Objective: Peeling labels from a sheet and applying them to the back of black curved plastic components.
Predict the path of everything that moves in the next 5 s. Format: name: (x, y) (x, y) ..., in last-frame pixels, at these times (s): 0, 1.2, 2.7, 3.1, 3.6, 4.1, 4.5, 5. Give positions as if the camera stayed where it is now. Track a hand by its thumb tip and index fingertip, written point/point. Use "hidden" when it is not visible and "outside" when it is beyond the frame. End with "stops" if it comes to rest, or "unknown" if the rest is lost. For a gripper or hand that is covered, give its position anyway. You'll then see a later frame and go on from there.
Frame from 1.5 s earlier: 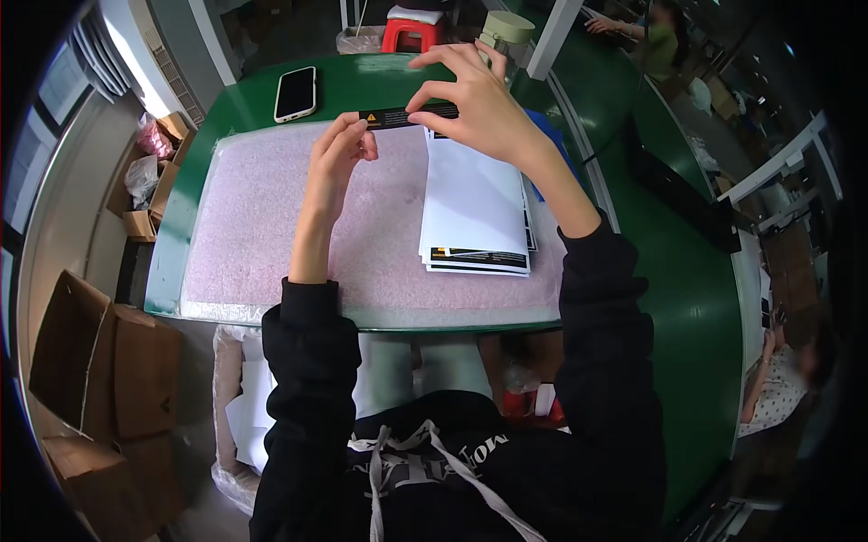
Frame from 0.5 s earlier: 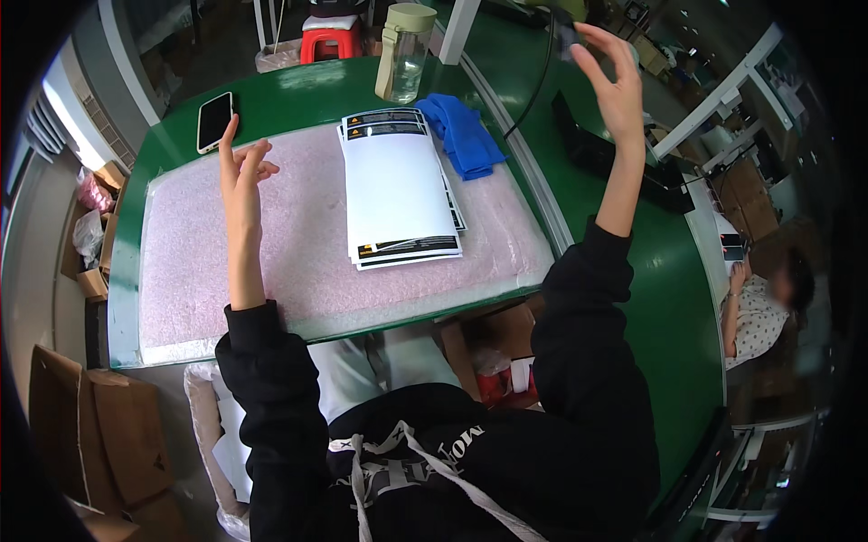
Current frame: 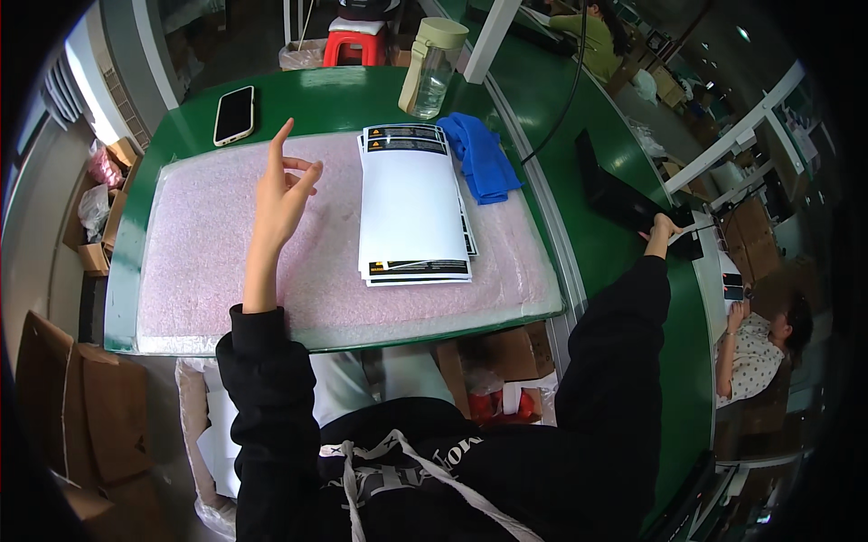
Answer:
black warning label: hidden hidden (607, 199) (515, 278) (509, 285) (510, 286) (519, 286) (510, 284)
black curved plastic component: (627, 201) (674, 124) (380, 271) (367, 282) (372, 282) (368, 277) (382, 281) (395, 274)
right hand: (677, 222)/(655, 234) (716, 200)/(748, 193) (640, 241)/(630, 210) (523, 263)/(543, 258) (513, 275)/(537, 264) (524, 271)/(542, 266) (533, 273)/(563, 199) (520, 270)/(557, 198)

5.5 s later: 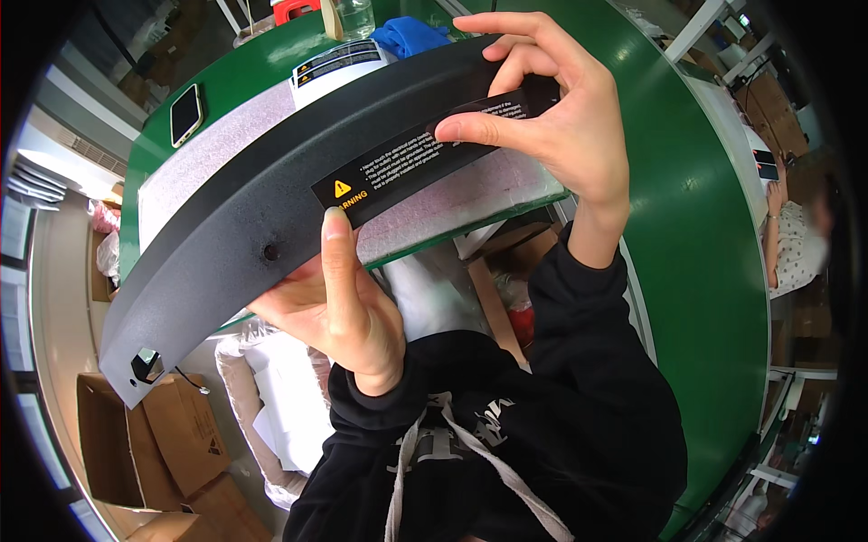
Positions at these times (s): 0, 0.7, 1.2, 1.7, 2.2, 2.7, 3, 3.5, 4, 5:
black warning label: (427, 150) (425, 174) (434, 164) (708, 356) (706, 154) hidden hidden hidden hidden hidden
black curved plastic component: (292, 183) (311, 190) (264, 240) hidden (726, 154) (693, 178) (685, 179) (760, 158) stops
nearly empty white label sheet: (340, 73) (340, 73) (340, 73) (340, 73) (340, 73) (369, 109) (357, 111) (283, 57) (381, 51) (217, 81)
left hand: (314, 217)/(266, 212) (319, 240)/(276, 222) (326, 223)/(283, 209) (701, 254)/(667, 48) (667, 29)/(650, 51) (331, 72)/(314, 86) (321, 84)/(305, 88) (246, 47)/(250, 37) (229, 65)/(239, 60) (231, 96)/(232, 80)
right hand: (446, 130)/(457, 30) (495, 162)/(482, 134) (520, 168)/(486, 136) (712, 211)/(697, 175) (731, 290)/(714, 265) (716, 206)/(704, 233) (702, 196)/(703, 225) (234, 28)/(260, 2) (245, 64)/(258, 51) (239, 79)/(248, 76)

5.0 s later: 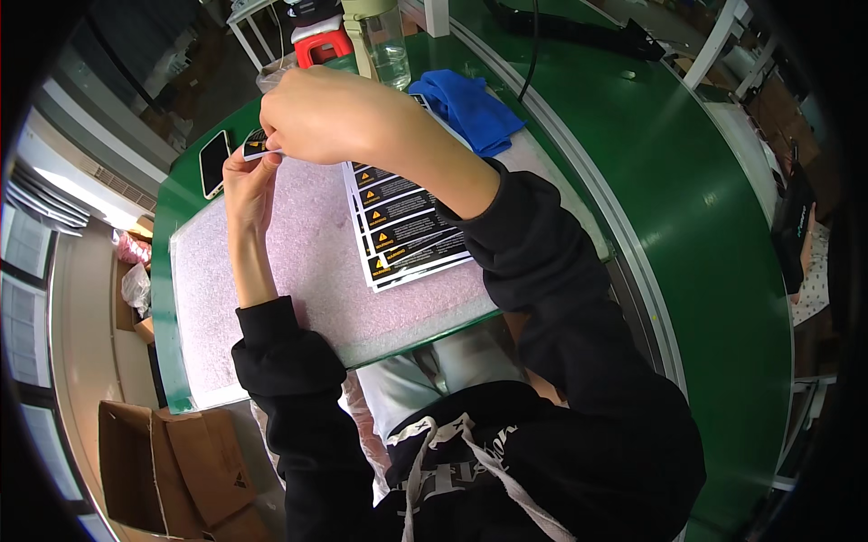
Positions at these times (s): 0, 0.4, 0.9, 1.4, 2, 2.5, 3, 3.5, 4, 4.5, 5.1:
nearly empty white label sheet: (258, 149) (228, 154) (357, 134) (230, 339) (262, 468) (347, 444) stops
black warning label: hidden hidden hidden (167, 166) (176, 144) hidden hidden hidden hidden hidden hidden
left hand: (270, 158)/(269, 139) (244, 160)/(244, 143) (226, 162)/(224, 148) (160, 386)/(155, 364) (270, 501)/(273, 498) (332, 405)/(322, 396) (470, 294)/(487, 256) (463, 290)/(481, 257) (458, 292)/(477, 260) (441, 290)/(481, 257) (382, 280)/(356, 232)
right hand: (281, 145)/(289, 140) (258, 152)/(278, 144) (227, 158)/(229, 148) (202, 106)/(208, 100) (202, 120)/(202, 120) (232, 140)/(227, 141) (234, 131)/(231, 121) (228, 129)/(228, 119) (231, 133)/(231, 120) (233, 122)/(232, 101) (249, 103)/(250, 66)

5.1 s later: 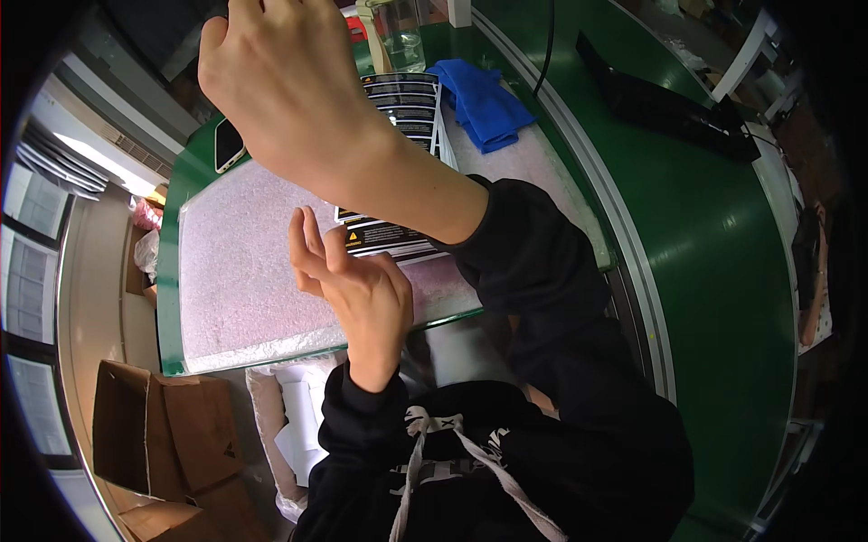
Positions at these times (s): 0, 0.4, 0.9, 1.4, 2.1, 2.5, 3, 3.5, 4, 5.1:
black curved plastic component: (665, 108) (665, 108) (665, 108) (665, 108) (665, 108) (665, 108) (665, 108) (665, 108) (722, 230) (318, 75)
black warning label: hidden hidden (134, 148) (211, 283) (277, 341) (253, 342) (98, 442) (128, 421) (148, 411) (250, 417)
black warning label: hidden hidden hidden hidden (178, 208) (174, 243) (630, 88) (783, 119) (788, 232) (170, 284)
left hand: (372, 259)/(345, 209) (155, 216)/(148, 184) (106, 234)/(106, 198) (127, 291)/(129, 261) (142, 257)/(167, 199) (153, 292)/(163, 239) (127, 456)/(102, 487) (153, 460)/(130, 458) (164, 443)/(138, 441) (181, 467)/(152, 435)
right hand: (255, 82)/(256, 47) (209, 104)/(215, 98) (191, 136)/(183, 129) (221, 41)/(222, 33) (171, 188)/(181, 160) (202, 204)/(209, 184) (425, 54)/(408, 33) (790, 144)/(798, 135) (752, 221)/(787, 232) (309, 119)/(196, 303)

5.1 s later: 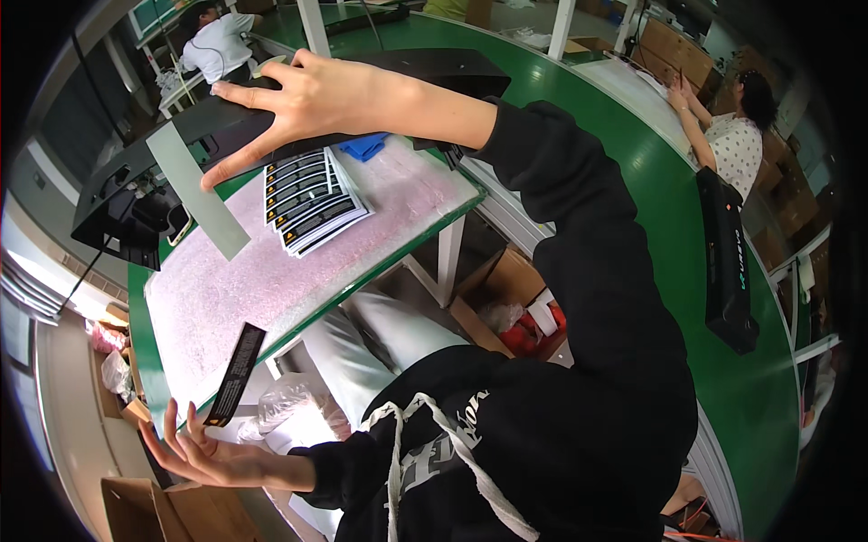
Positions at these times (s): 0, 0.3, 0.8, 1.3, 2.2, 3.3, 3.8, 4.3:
black curved plastic component: (251, 129) (235, 203) (267, 213) (274, 225) (271, 232) (270, 220) (273, 209) (275, 204)
black warning label: (236, 373) (288, 327) (322, 297) (373, 301) (378, 277) (377, 267) (363, 298) (365, 301)
black warning label: (198, 190) (202, 278) (321, 143) (419, 73) (340, 191) (343, 183) stops
left hand: (173, 435)/(145, 417) (187, 320)/(200, 290) (199, 266)/(236, 251) (282, 242)/(311, 238) (301, 239)/(322, 241) (294, 221)/(316, 227) stops
right hand: (271, 108)/(217, 189) (241, 202)/(211, 272) (367, 181)/(335, 139) (440, 70)/(417, 64) (331, 185)/(347, 168) (349, 172)/(332, 131) (346, 167)/(347, 124) (351, 162)/(359, 117)

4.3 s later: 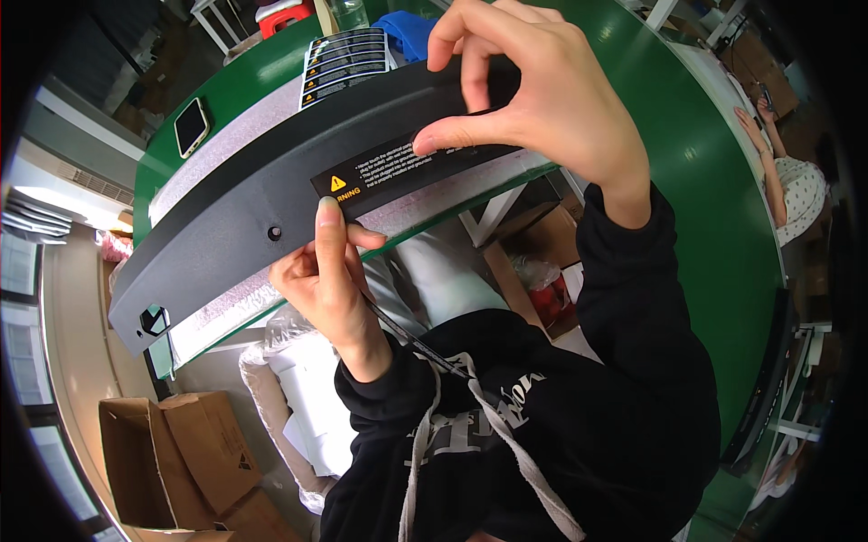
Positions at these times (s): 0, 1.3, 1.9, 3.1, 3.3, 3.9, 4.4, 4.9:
black curved plastic component: (292, 183) (335, 186) (434, 245) (730, 116) stops
black warning label: (414, 346) (403, 351) (490, 408) (459, 326) (491, 312) (452, 295) (437, 258) (442, 276)
black warning label: (411, 157) (400, 171) (536, 283) hidden hidden hidden hidden hidden
left hand: (320, 202)/(346, 221) (311, 231)/(341, 250) (466, 307)/(475, 304) (457, 260)/(453, 217) (477, 240)/(469, 197) (426, 229)/(428, 200) (421, 187)/(409, 159) (424, 206)/(411, 173)
right hand: (426, 133)/(453, 58) (480, 62)/(463, 56) (532, 128)/(516, 137) (557, 65)/(574, 59) (363, 64)/(359, 56) (296, 82)/(295, 81) (295, 90)/(294, 84) (278, 82)/(275, 77)

